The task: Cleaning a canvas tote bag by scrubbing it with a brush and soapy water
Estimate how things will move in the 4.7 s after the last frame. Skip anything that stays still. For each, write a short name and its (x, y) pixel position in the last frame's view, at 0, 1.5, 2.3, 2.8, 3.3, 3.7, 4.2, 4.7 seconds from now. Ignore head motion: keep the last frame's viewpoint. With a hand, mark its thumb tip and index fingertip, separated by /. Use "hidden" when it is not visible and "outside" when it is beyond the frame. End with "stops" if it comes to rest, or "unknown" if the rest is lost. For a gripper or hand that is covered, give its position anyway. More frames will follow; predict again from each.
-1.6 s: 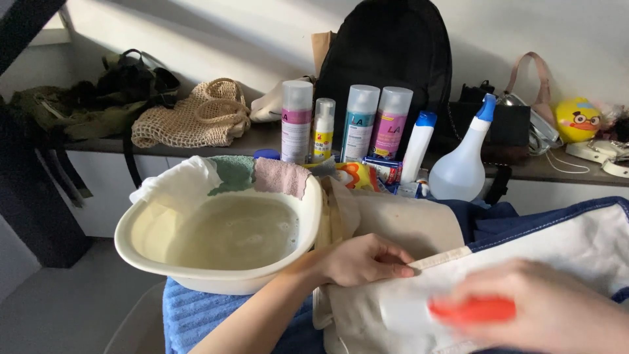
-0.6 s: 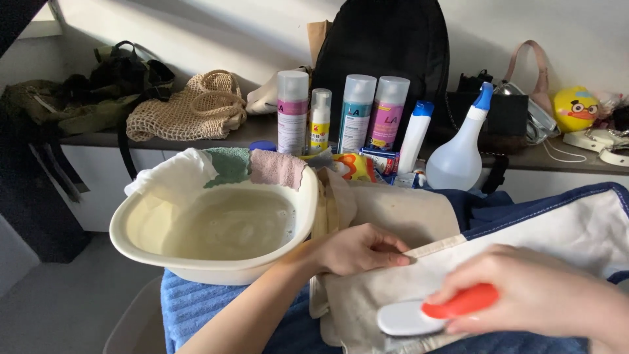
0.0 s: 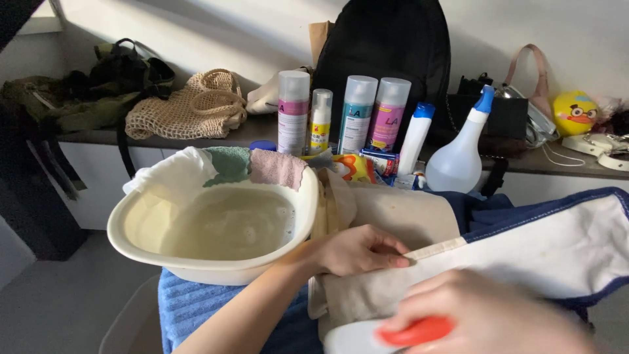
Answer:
white scrub brush with red handle: (388, 336) (381, 292) (455, 305) (443, 282) (413, 286) (396, 292) (430, 288) (415, 325)
left hand: (406, 264)/(412, 266) (403, 254)/(411, 261) (405, 259)/(409, 266) (404, 252)/(410, 262) (397, 238)/(406, 247) (400, 215)/(407, 255) (404, 214)/(413, 258) (411, 226)/(413, 260)
right hand: (411, 352)/(395, 335) (394, 321)/(383, 294) (463, 326)/(445, 308) (456, 309)/(435, 285) (418, 313)/(409, 284) (407, 312)/(392, 288) (433, 312)/(427, 286) (419, 352)/(414, 313)

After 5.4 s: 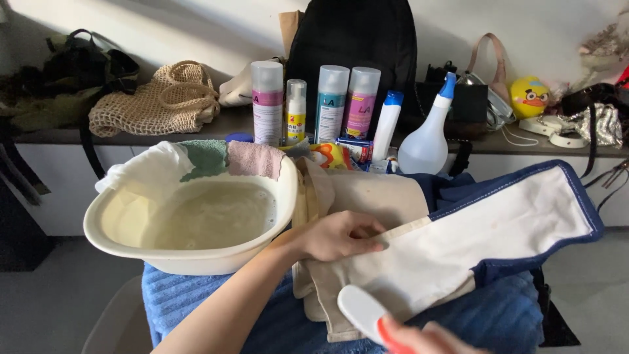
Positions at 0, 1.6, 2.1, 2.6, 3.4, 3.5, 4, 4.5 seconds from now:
white scrub brush with red handle: hidden (472, 263) (462, 291) (401, 321) (435, 265) (406, 282) (400, 260) (475, 239)
left hand: (383, 245)/(389, 243) (383, 240)/(386, 241) (385, 241)/(389, 243) (384, 240)/(385, 244) (383, 220)/(384, 238) (384, 216)/(389, 234) (381, 208)/(385, 218) (391, 260)/(394, 234)

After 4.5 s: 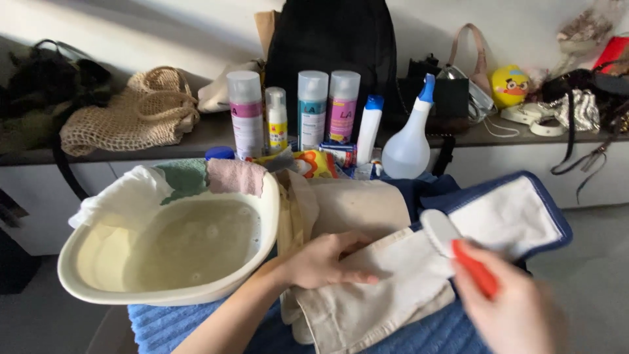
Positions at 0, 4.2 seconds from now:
white scrub brush with red handle: (458, 252) (455, 294)
left hand: (376, 283)/(379, 252) (374, 258)/(378, 254)
right hand: (451, 275)/(453, 248) (449, 316)/(446, 291)

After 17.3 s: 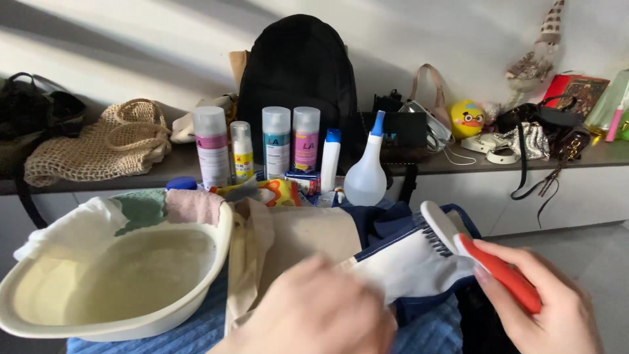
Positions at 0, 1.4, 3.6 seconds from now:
white scrub brush with red handle: (470, 250) (447, 251) (425, 290)
left hand: (396, 313)/(371, 318) (401, 314)/(381, 251) (391, 312)/(363, 259)
right hand: (480, 271)/(472, 243) (444, 272)/(443, 260) (421, 298)/(416, 294)

